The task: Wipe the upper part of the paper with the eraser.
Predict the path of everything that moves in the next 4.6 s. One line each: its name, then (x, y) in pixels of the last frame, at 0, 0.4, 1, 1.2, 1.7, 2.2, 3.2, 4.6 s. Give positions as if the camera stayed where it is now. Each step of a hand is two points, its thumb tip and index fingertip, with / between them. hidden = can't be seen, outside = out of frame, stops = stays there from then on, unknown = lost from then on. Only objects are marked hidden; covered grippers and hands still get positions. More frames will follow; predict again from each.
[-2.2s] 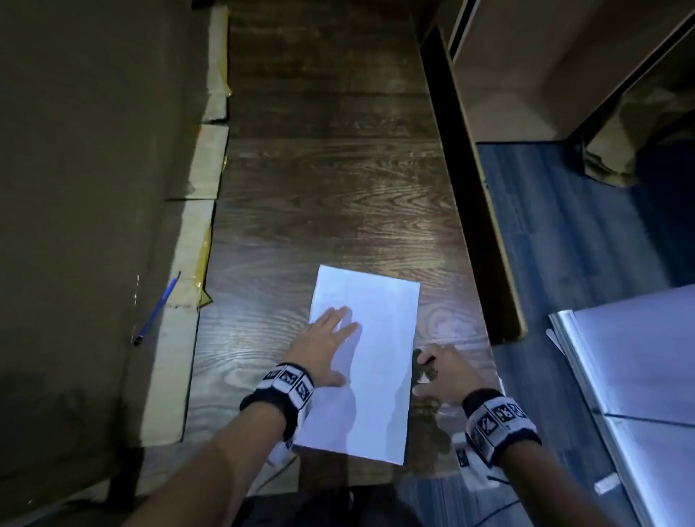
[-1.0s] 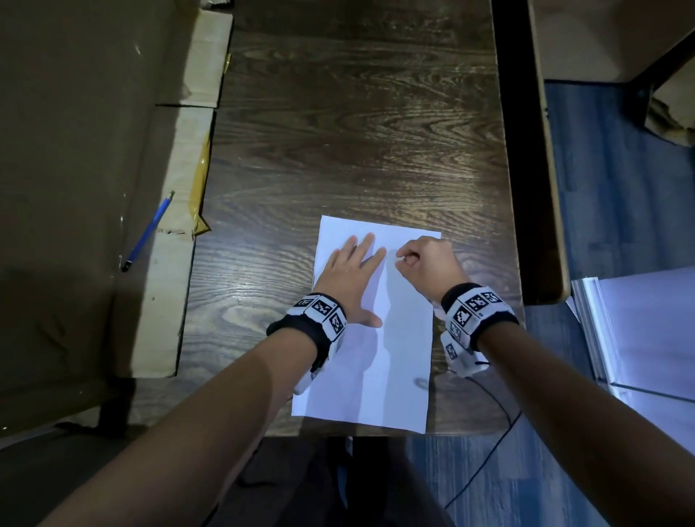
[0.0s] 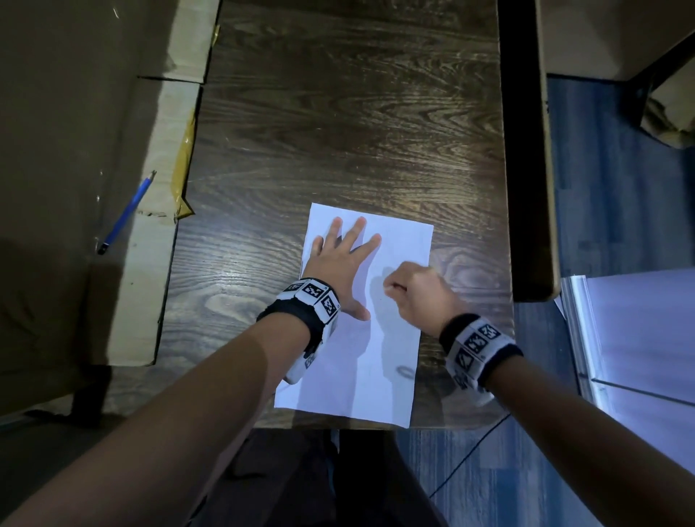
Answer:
left hand: (367, 317)/(377, 234) (368, 318)/(377, 235) (378, 311)/(381, 232) (380, 310)/(380, 230) (381, 310)/(379, 230) (379, 309)/(374, 225) (375, 297)/(369, 224) (327, 304)/(321, 216)
right hand: (394, 288)/(392, 297) (394, 288)/(391, 294) (393, 247)/(390, 251) (391, 288)/(389, 292) (393, 273)/(391, 279) (391, 238)/(388, 247) (371, 292)/(372, 302) (327, 241)/(325, 250)

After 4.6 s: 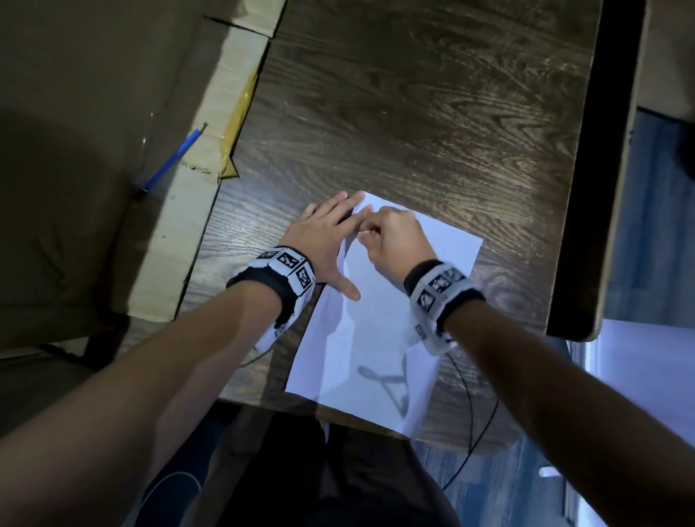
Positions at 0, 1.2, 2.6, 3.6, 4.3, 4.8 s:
right hand: (371, 234)/(367, 243) (369, 237)/(369, 234) (364, 239)/(365, 248) (362, 265)/(359, 276) (364, 254)/(364, 266) (359, 260)/(358, 270)

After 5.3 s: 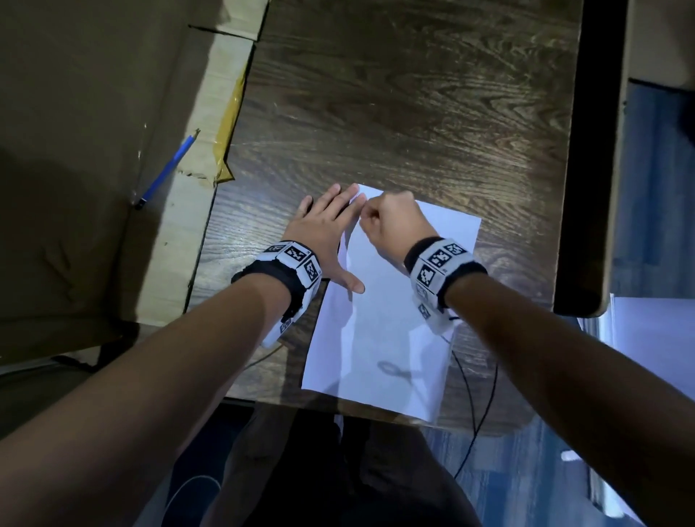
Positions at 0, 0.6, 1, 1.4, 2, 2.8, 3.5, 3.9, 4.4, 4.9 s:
small white eraser: hidden hidden hidden hidden (358, 224) hidden hidden hidden hidden (367, 253)
left hand: (363, 291)/(361, 195) (363, 290)/(359, 194) (363, 290)/(358, 192) (363, 289)/(358, 192) (364, 290)/(359, 196) (343, 304)/(359, 211) stops
right hand: (368, 215)/(367, 230) (361, 257)/(361, 267) (362, 256)/(360, 265) (356, 251)/(355, 262) (362, 226)/(358, 232) (364, 247)/(361, 256) (371, 228)/(368, 237) (369, 230)/(365, 238) (358, 270)/(359, 281) (367, 258)/(366, 252)

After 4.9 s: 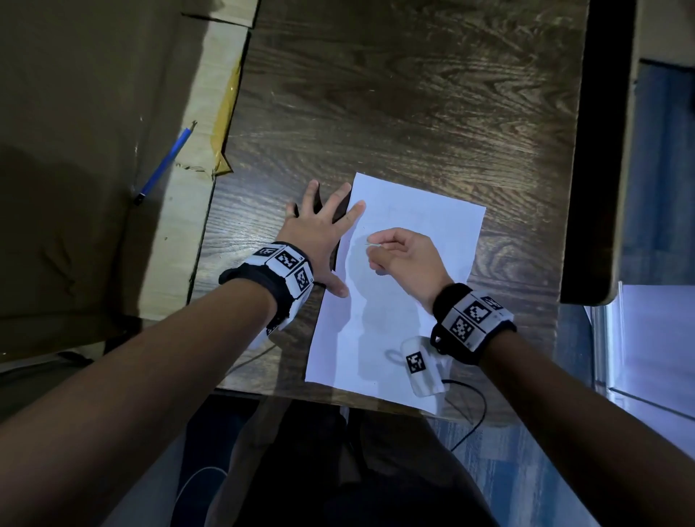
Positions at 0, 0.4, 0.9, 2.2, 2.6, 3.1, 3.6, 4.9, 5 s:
small white eraser: (369, 243) (365, 242) (367, 243) hidden hidden hidden hidden (409, 211) (397, 220)
left hand: (346, 297)/(359, 201) (347, 297)/(360, 201) (346, 296)/(359, 201) (346, 295)/(360, 198) (346, 296)/(361, 197) (345, 296)/(360, 199) (349, 296)/(359, 197) (392, 261)/(367, 203) (394, 267)/(379, 193)
right hand: (368, 249)/(368, 242) (373, 241)/(366, 246) (371, 243)/(366, 241) (366, 232)/(367, 232) (359, 233)/(357, 233) (361, 233)/(362, 235) (380, 205)/(381, 211) (411, 210)/(410, 217) (400, 221)/(400, 225)

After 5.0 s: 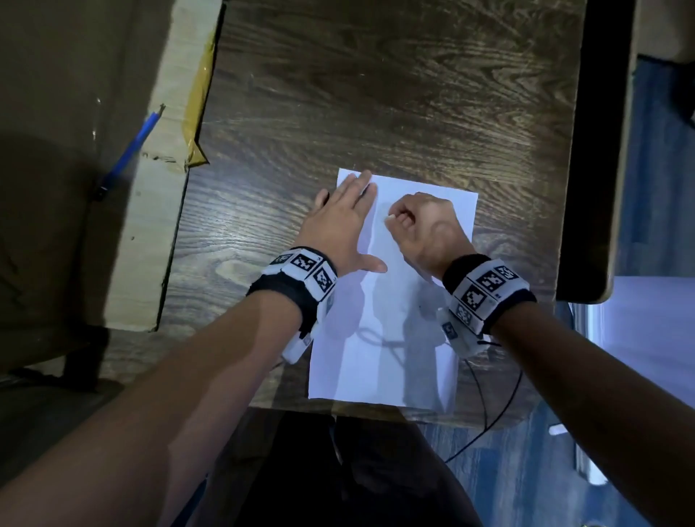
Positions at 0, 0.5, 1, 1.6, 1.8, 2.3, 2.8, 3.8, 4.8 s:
small white eraser: (390, 216) (380, 226) hidden hidden hidden (377, 243) (370, 202) (370, 198) (399, 210)
left hand: (387, 267)/(370, 187) (386, 287)/(372, 183) (387, 287)/(372, 182) (385, 287)/(371, 182) (387, 287)/(372, 181) (388, 289)/(371, 181) (375, 281)/(352, 178) (376, 281)/(352, 176) (376, 283)/(372, 182)
right hand: (393, 217)/(393, 221) (385, 225)/(385, 232) (385, 193)/(384, 202) (384, 231)/(385, 239) (385, 202)/(386, 215) (383, 244)/(386, 254) (374, 202)/(375, 209) (373, 199)/(375, 211) (399, 207)/(400, 216)

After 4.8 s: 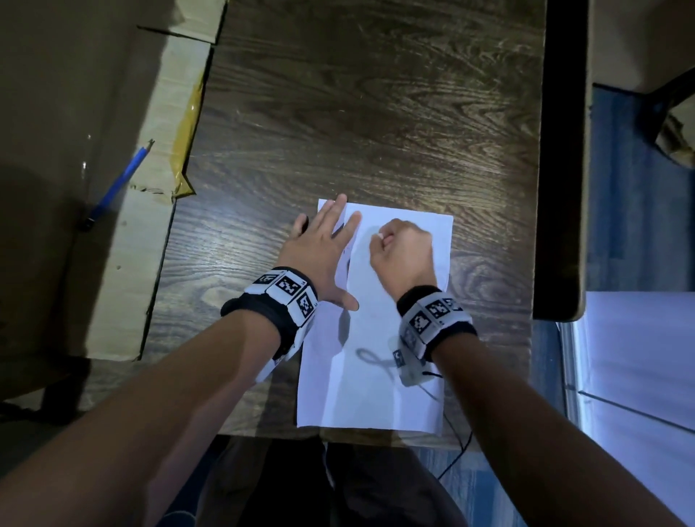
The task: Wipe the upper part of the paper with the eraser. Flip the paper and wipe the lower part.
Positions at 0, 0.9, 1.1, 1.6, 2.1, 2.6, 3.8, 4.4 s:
white sheet of paper: (377, 314) (417, 303) (411, 302) (426, 287) (423, 286) (422, 284) (423, 285) (426, 280)
small white eraser: (379, 236) (408, 257) (405, 266) (357, 272) (346, 272) (347, 281) hidden hidden
left hand: (359, 306)/(353, 210) (362, 302)/(302, 241) (350, 303)/(352, 230) (354, 324)/(345, 229) (352, 324)/(346, 230) (352, 325)/(342, 229) (353, 323)/(345, 228) (360, 322)/(342, 229)
right hand: (379, 234)/(380, 241) (409, 259)/(409, 259) (408, 265)/(404, 266) (359, 273)/(356, 268) (350, 271)/(348, 272) (350, 284)/(353, 286) (350, 264)/(351, 275) (366, 244)/(365, 254)

